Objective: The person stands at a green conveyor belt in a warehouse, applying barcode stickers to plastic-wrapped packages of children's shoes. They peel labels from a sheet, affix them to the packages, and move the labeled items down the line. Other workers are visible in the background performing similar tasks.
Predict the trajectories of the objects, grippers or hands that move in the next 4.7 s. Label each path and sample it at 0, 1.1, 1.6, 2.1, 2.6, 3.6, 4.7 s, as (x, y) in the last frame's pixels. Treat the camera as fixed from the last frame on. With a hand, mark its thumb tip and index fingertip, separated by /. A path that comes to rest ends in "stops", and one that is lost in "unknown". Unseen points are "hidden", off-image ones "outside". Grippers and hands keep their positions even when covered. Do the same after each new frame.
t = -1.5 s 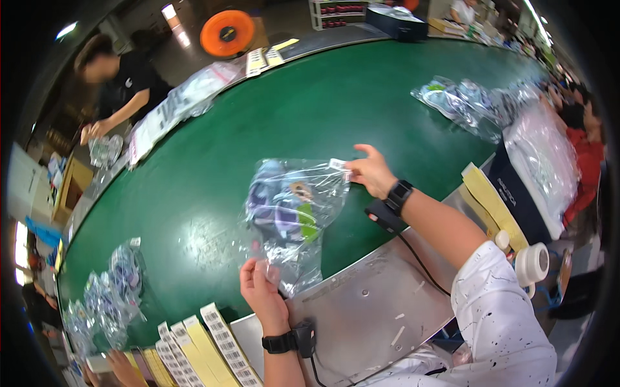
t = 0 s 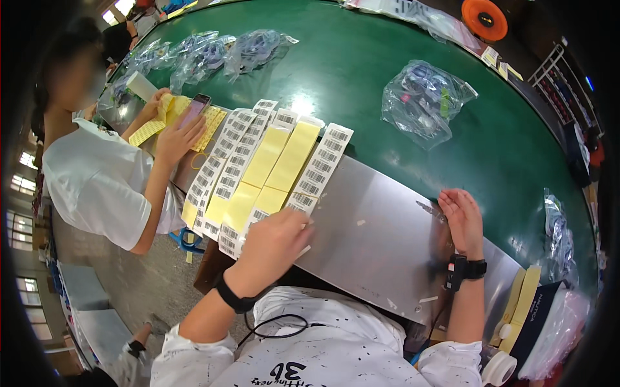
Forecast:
barcode label strip with yellow backing: (318, 174) (320, 171) (322, 167) (304, 199) (308, 198) (306, 199) (311, 199)
left hand: (313, 237)/(309, 226) (316, 206)/(306, 186) (323, 188)/(309, 167) (327, 157)/(313, 157) (314, 155)/(305, 157) (322, 168)/(318, 164) (326, 162)/(330, 159)
right hand: (463, 194)/(454, 191) (346, 143)/(347, 134) (347, 139)/(349, 135) (345, 148)/(348, 146) (345, 159)/(351, 145) (321, 172)/(316, 161) (324, 189)/(319, 176)

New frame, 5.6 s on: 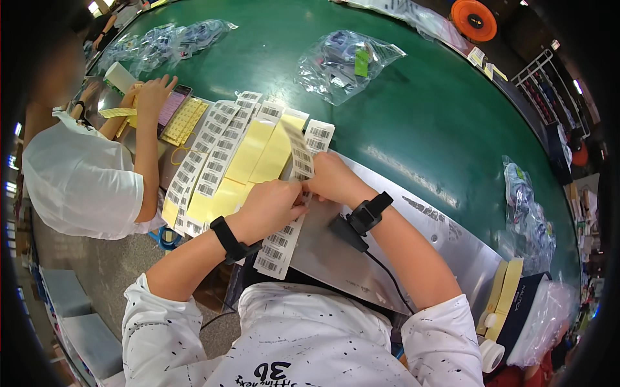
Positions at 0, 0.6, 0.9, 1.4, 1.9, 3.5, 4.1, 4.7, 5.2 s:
barcode label strip with yellow backing: (300, 160) (293, 168) (323, 135) (421, 161) (432, 203) (415, 237) (419, 231) (392, 223) hidden
stack of barcode label strips: (286, 232) (280, 222) (306, 188) (326, 182) (320, 183) (325, 170) stops
left hand: (301, 208)/(297, 201) (288, 243)/(285, 241) (299, 231)/(290, 229) (299, 228)/(293, 224) (297, 218)/(295, 213) (431, 187)/(434, 179) (406, 143)/(402, 131) (387, 154)/(384, 144) (416, 165)/(413, 156)
right hand: (308, 185)/(313, 183) (288, 185)/(292, 181) (317, 148)/(321, 148) (432, 157)/(430, 152) (458, 196)/(453, 189) (430, 205)/(427, 207) (435, 200)/(434, 204) (411, 185)/(407, 188) (401, 176)/(399, 178)

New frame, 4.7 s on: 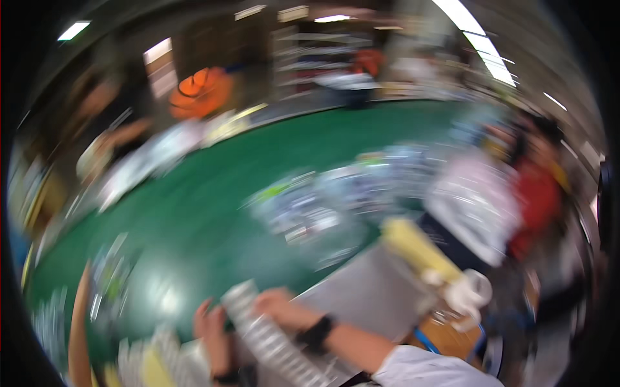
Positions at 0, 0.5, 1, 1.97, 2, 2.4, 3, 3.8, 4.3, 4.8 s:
barcode label strip with yellow backing: (271, 343) hidden hidden hidden hidden hidden hidden (284, 346) (269, 338) (289, 335)
bagged pair of blue children's shoes: (302, 215) (302, 215) (302, 215) (302, 215) (302, 215) (302, 215) (302, 215) (302, 215) (302, 215) (261, 231)
small white barcode sticker: hidden hidden hidden hidden hidden hidden hidden (247, 320) (143, 266) (228, 242)
left hand: (215, 313)/(212, 304) (235, 301)/(233, 291) (238, 305)/(235, 299) (261, 314)/(254, 299) (260, 314)/(252, 299) (240, 309)/(235, 294) (236, 310)/(231, 294) (256, 317)/(249, 300) (251, 307)/(257, 298) (281, 317)/(288, 312)
right hand: (253, 310)/(256, 313) (243, 310)/(247, 310) (239, 301)/(239, 292) (229, 299)/(229, 295) (229, 298)/(229, 293) (231, 302)/(234, 295) (235, 296)/(238, 290) (263, 307)/(263, 304) (282, 252)/(279, 222) (266, 234)/(284, 206)

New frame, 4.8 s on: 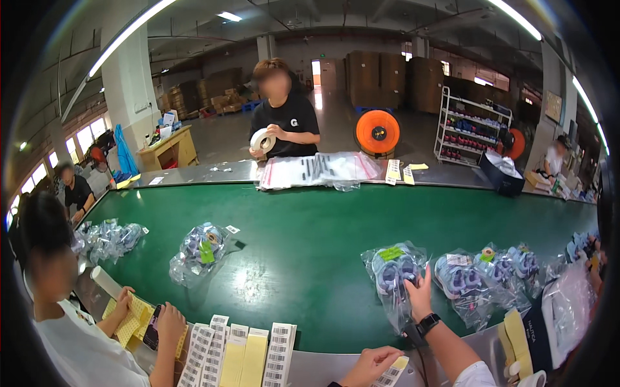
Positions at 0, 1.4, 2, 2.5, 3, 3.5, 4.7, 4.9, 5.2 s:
barcode label strip with yellow backing: (390, 373) (374, 376) (375, 378) (373, 381) (375, 381) (385, 386) (408, 379) stops
bagged pair of blue children's shoes: (399, 279) (338, 281) stops
bagged pair of blue children's shoes: (463, 283) (463, 283) (463, 283) (463, 283) (389, 287) (379, 292) stops
small white barcode sticker: (415, 281) (415, 230) (400, 240) (382, 246) stops
small white barcode sticker: hidden hidden hidden hidden hidden (389, 348) (420, 268) (405, 266) (401, 268)
left hand: (394, 356)/(399, 355) (370, 353)/(378, 351) (374, 355)/(381, 349) (381, 350)/(386, 345) (375, 339)/(379, 333) (385, 346)/(388, 337) (394, 351)/(393, 337) stops
right hand: (405, 283)/(425, 265) (409, 235)/(411, 235) (393, 245)/(394, 244) (426, 252)/(424, 239) (405, 285)/(410, 272) (395, 351)/(396, 358) (426, 270)/(425, 270) (412, 266)/(410, 268) (407, 267)/(406, 269)

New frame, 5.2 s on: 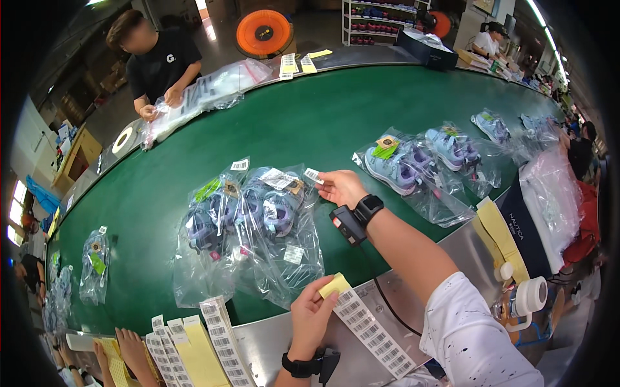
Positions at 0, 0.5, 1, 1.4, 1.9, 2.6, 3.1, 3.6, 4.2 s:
barcode label strip with yellow backing: (367, 326) (359, 318) (344, 292) (352, 330) (342, 323) (337, 308) (334, 300) (347, 325) (334, 338)
bagged pair of blue children's shoes: (277, 227) (253, 235) (236, 249) (189, 259) stops
bagged pair of blue children's shoes: (405, 172) (405, 172) (405, 172) (405, 172) (308, 217) (249, 244) stops
small white barcode sticker: (314, 176) (271, 208) (234, 239) (211, 221) stops
left hand: (336, 293)/(331, 276) (337, 288)/(333, 272) (336, 279)/(334, 266) (332, 286)/(331, 272) (316, 293)/(293, 267) (321, 275)/(318, 268) (324, 272)/(324, 271) (327, 291)/(316, 269) (313, 306)/(310, 289)
right hand: (319, 174)/(320, 175) (327, 181)/(331, 160) (305, 173)/(310, 176) (370, 135)/(370, 138) (339, 209)/(342, 186) (329, 272)/(326, 269) (334, 274)/(334, 270) (343, 275)/(345, 273) (309, 194)/(312, 193)

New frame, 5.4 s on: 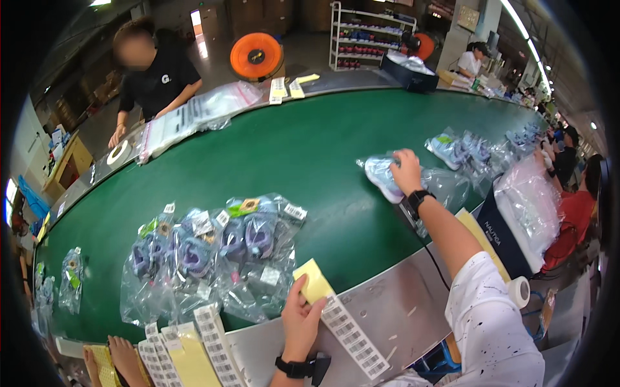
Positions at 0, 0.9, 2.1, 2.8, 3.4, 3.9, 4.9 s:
barcode label strip with yellow backing: (342, 321) (348, 334) (344, 330) (347, 331) (351, 332) (348, 327) hidden
bagged pair of blue children's shoes: (407, 184) (287, 229) stops
small white barcode sticker: hidden (330, 301) (320, 259) (297, 185) (291, 192) (283, 193) (283, 193)
left hand: (323, 299)/(307, 279) (320, 298)/(320, 291) (326, 305)/(315, 287) (325, 309)/(320, 294) (330, 307)/(325, 293) (332, 311)/(321, 290) (298, 298)/(298, 291)
right hand: (389, 163)/(392, 157) (332, 293)/(332, 288) (332, 240)/(336, 242) (304, 178)/(304, 183) (291, 189)/(296, 191) (340, 174)/(341, 174) (310, 297)/(310, 290)

